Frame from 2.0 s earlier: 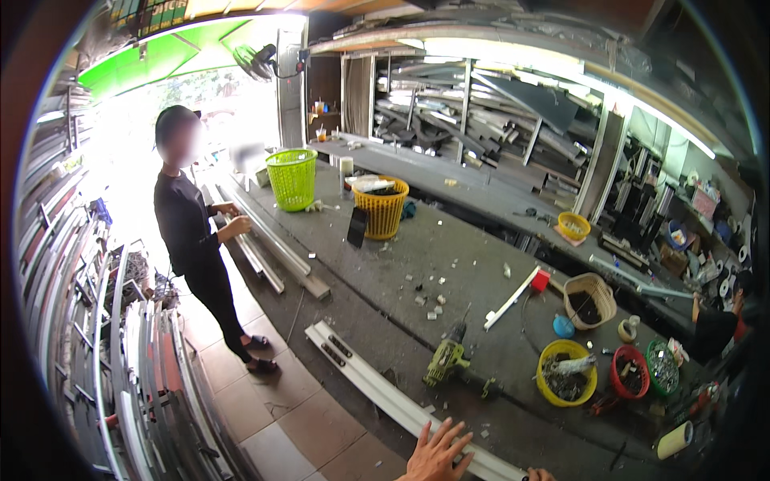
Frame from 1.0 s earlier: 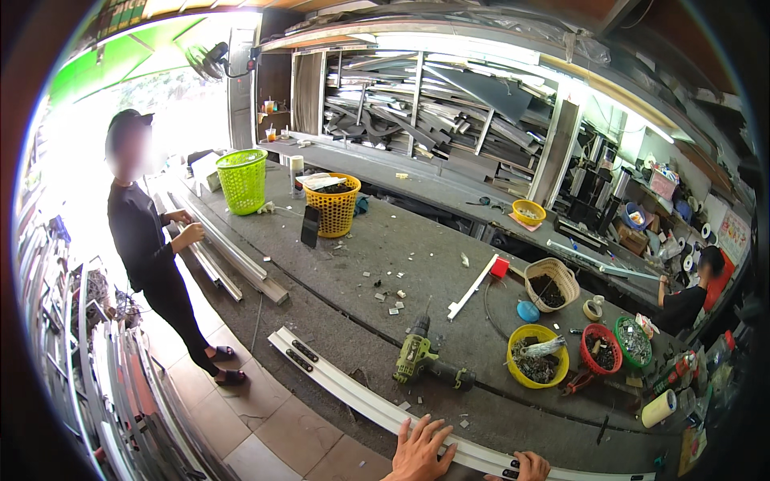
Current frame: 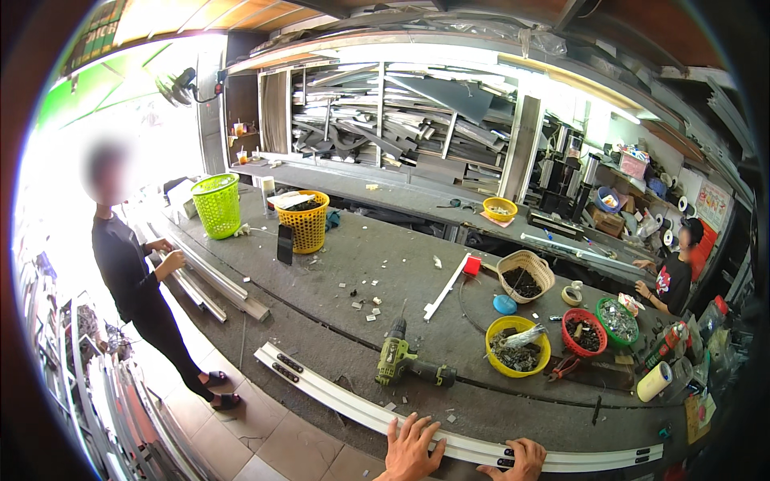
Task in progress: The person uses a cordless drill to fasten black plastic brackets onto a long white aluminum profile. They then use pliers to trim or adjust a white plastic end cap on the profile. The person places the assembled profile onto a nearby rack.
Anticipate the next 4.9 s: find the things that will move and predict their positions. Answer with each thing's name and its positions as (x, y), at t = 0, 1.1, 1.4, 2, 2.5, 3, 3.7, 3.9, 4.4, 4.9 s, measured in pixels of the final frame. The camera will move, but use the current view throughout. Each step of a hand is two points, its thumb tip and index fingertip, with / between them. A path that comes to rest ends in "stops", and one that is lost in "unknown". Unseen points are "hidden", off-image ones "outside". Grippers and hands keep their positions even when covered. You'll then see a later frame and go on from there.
long white aluminum profile with black brackets: (491, 455) (481, 458) (469, 458) (463, 446) (463, 457) (573, 452) outside outside outside hidden
left hand: (443, 442)/(438, 422) (268, 353)/(253, 349) (261, 352)/(248, 348) (274, 350)/(263, 347) outside/(516, 475) (608, 476)/(607, 470) unknown
right hand: (480, 468)/(512, 443) (480, 468)/(512, 446) (480, 470)/(511, 448) outside/(527, 457) outside outside unknown

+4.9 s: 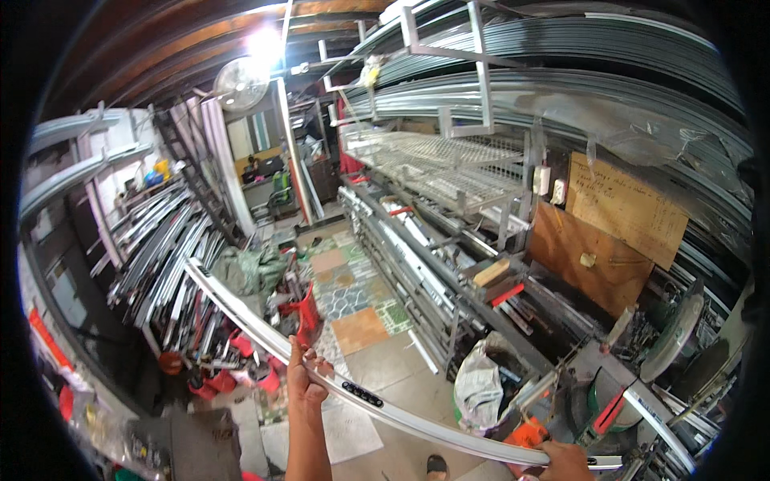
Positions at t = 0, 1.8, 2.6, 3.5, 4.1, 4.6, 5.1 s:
long white aluminum profile with black brackets: (367, 398) (450, 196) (505, 222) hidden hidden hidden hidden
left hand: (288, 336)/(301, 347) (433, 173)/(433, 177) unknown
right hand: (528, 470)/(533, 445) (490, 353)/(504, 362) (385, 388)/(377, 397) (335, 433)/(336, 438) outside outside unknown

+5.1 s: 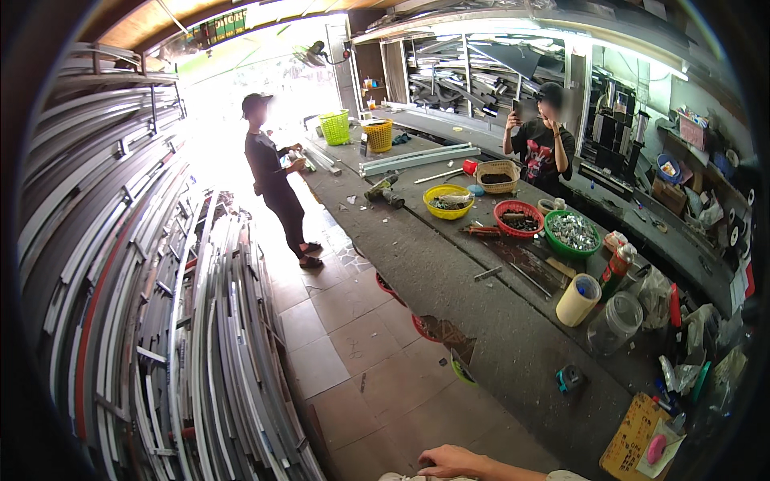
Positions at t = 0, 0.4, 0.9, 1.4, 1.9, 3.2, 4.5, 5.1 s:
small black bracket with metal part: hidden hidden hidden (406, 252) (386, 221) hidden (389, 227) (385, 221)
left hand: outside (376, 447)/(374, 447) (346, 348)/(351, 348) (359, 246)/(360, 242) (365, 214)/(365, 211) (386, 225)/(386, 223) stops
right hand: (422, 476)/(424, 466) (392, 410)/(393, 406) (372, 296)/(374, 294) (400, 251)/(403, 246) (382, 221)/(385, 215) (388, 216)/(390, 218) (395, 224)/(396, 226) (387, 219)/(389, 219)

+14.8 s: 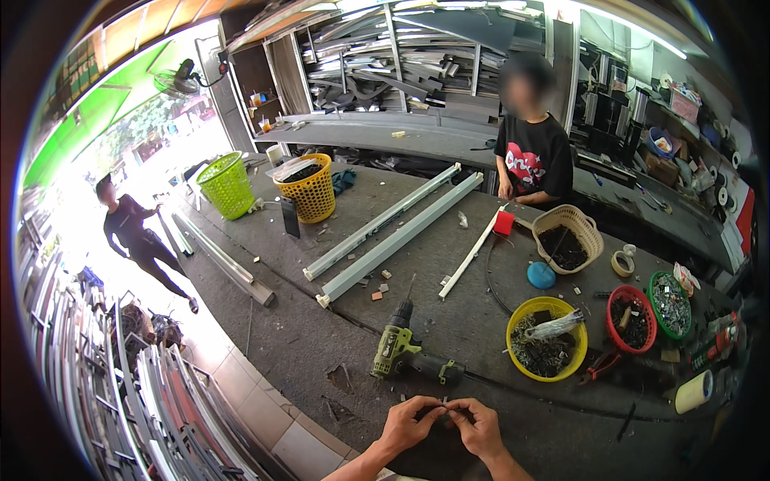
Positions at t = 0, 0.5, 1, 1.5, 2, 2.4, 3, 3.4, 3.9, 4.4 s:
left hand: (442, 411)/(438, 403) (442, 411)/(440, 401) (441, 413)/(441, 403) (435, 414)/(439, 403) (439, 413)/(436, 400) (439, 413)/(438, 393) (439, 415)/(441, 392) (438, 413)/(439, 393) (438, 414)/(441, 393) (387, 366)/(389, 358)
right hand: (452, 412)/(450, 407) (449, 413)/(446, 406) (448, 414)/(449, 403) (444, 417)/(444, 402) (445, 418)/(445, 401) (444, 418)/(444, 403) (442, 419)/(443, 406) stops

